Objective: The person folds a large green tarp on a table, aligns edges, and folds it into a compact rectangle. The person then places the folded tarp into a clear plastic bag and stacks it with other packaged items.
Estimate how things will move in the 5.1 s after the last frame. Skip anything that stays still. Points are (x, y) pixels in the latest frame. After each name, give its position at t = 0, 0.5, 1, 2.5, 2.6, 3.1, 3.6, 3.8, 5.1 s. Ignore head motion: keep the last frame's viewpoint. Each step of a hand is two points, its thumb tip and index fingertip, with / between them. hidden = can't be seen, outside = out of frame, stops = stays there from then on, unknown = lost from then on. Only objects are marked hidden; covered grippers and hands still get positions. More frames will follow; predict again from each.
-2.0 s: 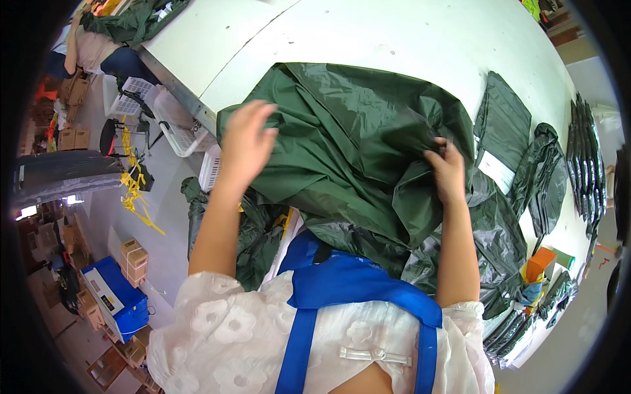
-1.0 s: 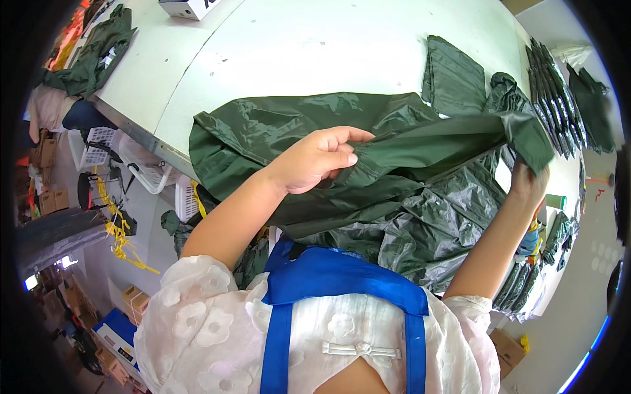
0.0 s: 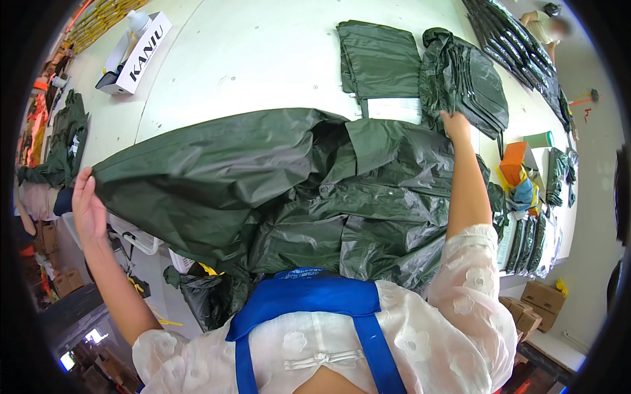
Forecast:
large dark green raincoat-like tarp: (315, 192) (313, 182) (267, 235) hidden hidden (291, 144) (295, 160) (289, 152) (284, 116)
left hand: (88, 180)/(89, 169) (44, 188)/(44, 177) (71, 176)/(70, 164) unknown
right hand: (436, 114)/(446, 119) (513, 128)/(511, 132) (519, 208)/(527, 217) unknown

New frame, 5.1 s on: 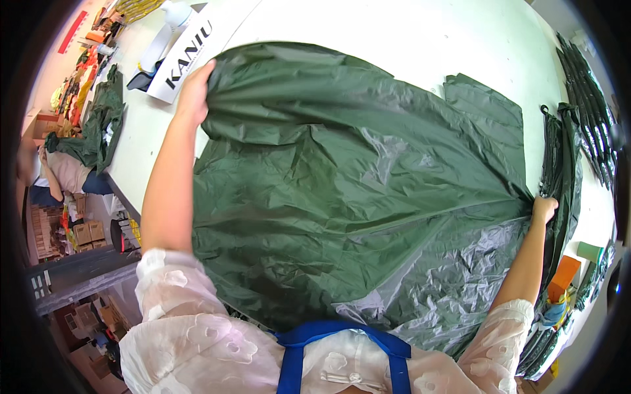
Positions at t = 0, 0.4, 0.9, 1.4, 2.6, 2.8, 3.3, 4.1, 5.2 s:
large dark green raincoat-like tarp: (355, 197) (353, 241) (346, 303) (350, 223) (391, 252) (400, 252) (422, 259) (408, 278) (430, 297)
left hand: (211, 62)/(222, 63) (198, 222)/(204, 212) (53, 194)/(59, 193) (207, 147)/(178, 121) (272, 252)/(267, 228) (267, 247)/(263, 224) (265, 241)/(260, 217) (346, 376)/(368, 358) (385, 335)/(391, 324)
right hand: (540, 197)/(551, 204) (551, 241)/(550, 239) (598, 254)/(595, 258) (539, 219)/(545, 205) (519, 313)/(526, 320) (515, 313)/(514, 317) (517, 330)/(519, 336) (399, 375)/(395, 367) (499, 331)/(499, 328)

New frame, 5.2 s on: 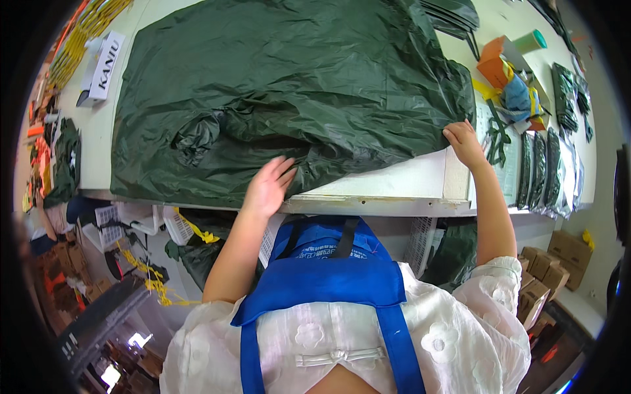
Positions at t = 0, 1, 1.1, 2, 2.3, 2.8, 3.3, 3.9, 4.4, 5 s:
large dark green raincoat-like tarp: (291, 98) (229, 120) (209, 122) (185, 124) (163, 132) (166, 126) (180, 116) (217, 118) (209, 116) (210, 113)
left hand: (272, 159)/(287, 157) (157, 176)/(150, 164) (154, 176)/(147, 163) (171, 161)/(160, 158) (181, 191)/(173, 196) (165, 177)/(191, 170) (194, 204)/(194, 195) (157, 158)/(163, 165) (152, 177)/(159, 179) (146, 180)/(130, 180)
right hand: (446, 132)/(446, 132) (323, 205)/(314, 174) (313, 194)/(311, 171) (200, 165)/(206, 159) (193, 158)/(194, 162) (196, 159)/(187, 149) (241, 149)/(236, 144) (304, 198)/(299, 165) (307, 181)/(303, 151) (356, 179)/(367, 151)

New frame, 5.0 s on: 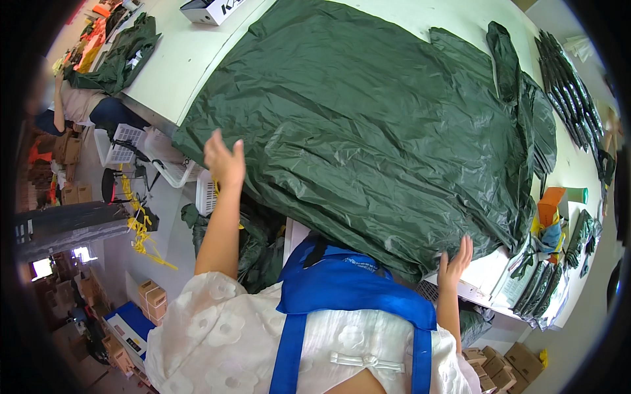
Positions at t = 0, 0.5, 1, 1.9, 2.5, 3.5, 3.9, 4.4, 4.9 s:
large dark green raincoat-like tarp: (370, 138) (363, 147) (368, 121) (416, 154) (362, 149) (330, 133) (366, 140) (401, 170) (444, 146)
left hand: (236, 144)/(215, 132) (211, 173)/(195, 168) (260, 71)/(244, 61) (335, 158)/(345, 135) (317, 179)/(328, 156) (235, 94)/(234, 82) (293, 69)/(295, 54) (428, 131)/(442, 114) (477, 189)/(491, 172)
right hand: (444, 255)/(463, 239) (430, 284)/(425, 272) (491, 181)/(494, 177) (499, 273)/(496, 268) (434, 223)/(444, 203) (441, 228)/(452, 210) (431, 230)/(442, 209) (519, 132)/(532, 134) (506, 110)/(506, 100)

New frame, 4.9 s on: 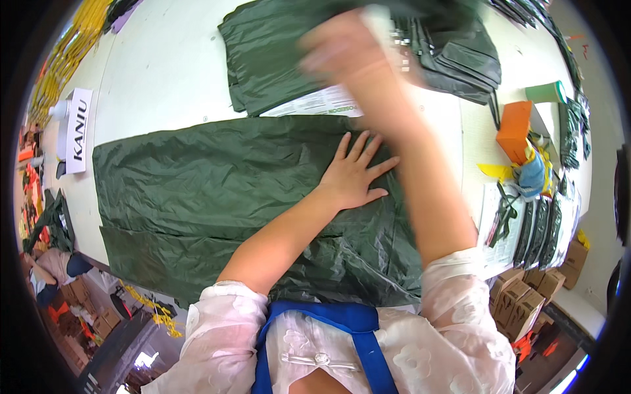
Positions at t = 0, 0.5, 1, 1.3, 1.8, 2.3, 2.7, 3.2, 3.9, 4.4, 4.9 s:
large dark green raincoat-like tarp: (276, 202) (284, 219) (284, 226) (301, 225) (251, 222) (205, 269) (209, 280) (206, 286) (225, 217) (218, 208) (225, 204)
left hand: (383, 190)/(395, 158) (264, 191)/(266, 168) (325, 149)/(314, 141) (367, 123)/(356, 114) (168, 182)/(161, 173) (215, 276)/(180, 255) (216, 288)/(186, 262) (210, 295)/(214, 278) (155, 194)/(155, 185) (148, 181)/(153, 169) (167, 125)/(162, 112)
right hand: (343, 79)/(336, 62) (435, 232)/(439, 215) (416, 240)/(408, 228) (409, 248)/(406, 242) (350, 244)/(356, 222) outside (273, 269)/(269, 260) (286, 277)/(278, 272) (368, 142)/(354, 125) (370, 111)/(373, 111) (372, 114)/(374, 110)

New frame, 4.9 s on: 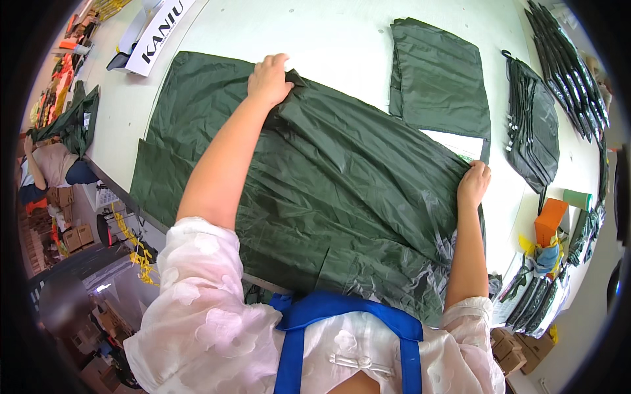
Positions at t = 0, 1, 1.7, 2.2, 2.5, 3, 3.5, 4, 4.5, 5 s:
large dark green raincoat-like tarp: (320, 187) (301, 254) (351, 255) (301, 231) (270, 224) (231, 210) (212, 216) (201, 214) (198, 216) (216, 216)
left hand: (289, 79)/(289, 64) (230, 256)/(228, 245) (278, 252)/(282, 229) (268, 250)/(265, 225) (230, 215)/(214, 192) (162, 177)/(146, 170) (159, 174)/(153, 168) (155, 181)/(151, 167) (171, 207)/(166, 192) (189, 226)/(183, 212)
right hand: (472, 167)/(473, 164) (403, 315)/(404, 312) (496, 266)/(495, 261) (348, 273)/(350, 251) (331, 275)/(329, 254) (267, 258)/(255, 238) (172, 212)/(159, 201) (167, 197)/(161, 188) (174, 165)/(161, 170) (181, 173)/(173, 171)

